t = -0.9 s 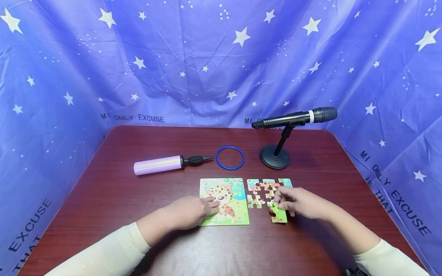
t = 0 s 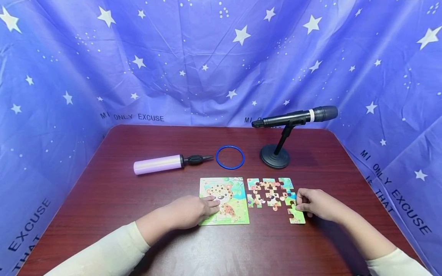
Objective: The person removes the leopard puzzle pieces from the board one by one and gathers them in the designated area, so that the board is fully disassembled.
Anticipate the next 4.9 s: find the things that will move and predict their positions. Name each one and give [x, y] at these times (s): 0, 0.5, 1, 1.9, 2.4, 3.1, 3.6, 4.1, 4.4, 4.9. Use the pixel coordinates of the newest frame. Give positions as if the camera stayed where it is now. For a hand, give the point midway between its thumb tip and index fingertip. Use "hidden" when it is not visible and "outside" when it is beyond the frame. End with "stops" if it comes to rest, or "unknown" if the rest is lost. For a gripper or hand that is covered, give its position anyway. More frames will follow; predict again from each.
leopard body puzzle piece: [225, 215] [225, 215] [225, 215] [224, 215] [224, 213] [244, 206] [274, 217] [278, 217] stops
right hand: [301, 209] [300, 207] [270, 204] [232, 216] [232, 212] [257, 203] [284, 208] [287, 210] [287, 209] [268, 203]

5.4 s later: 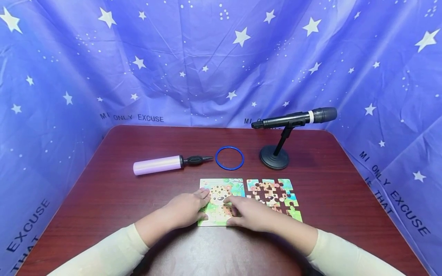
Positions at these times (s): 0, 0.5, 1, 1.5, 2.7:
light green corner puzzle piece: [208, 219] [209, 217] [209, 213] [212, 212] [257, 220]
right hand: [227, 214] [218, 219] [217, 216] [221, 212] [265, 214]

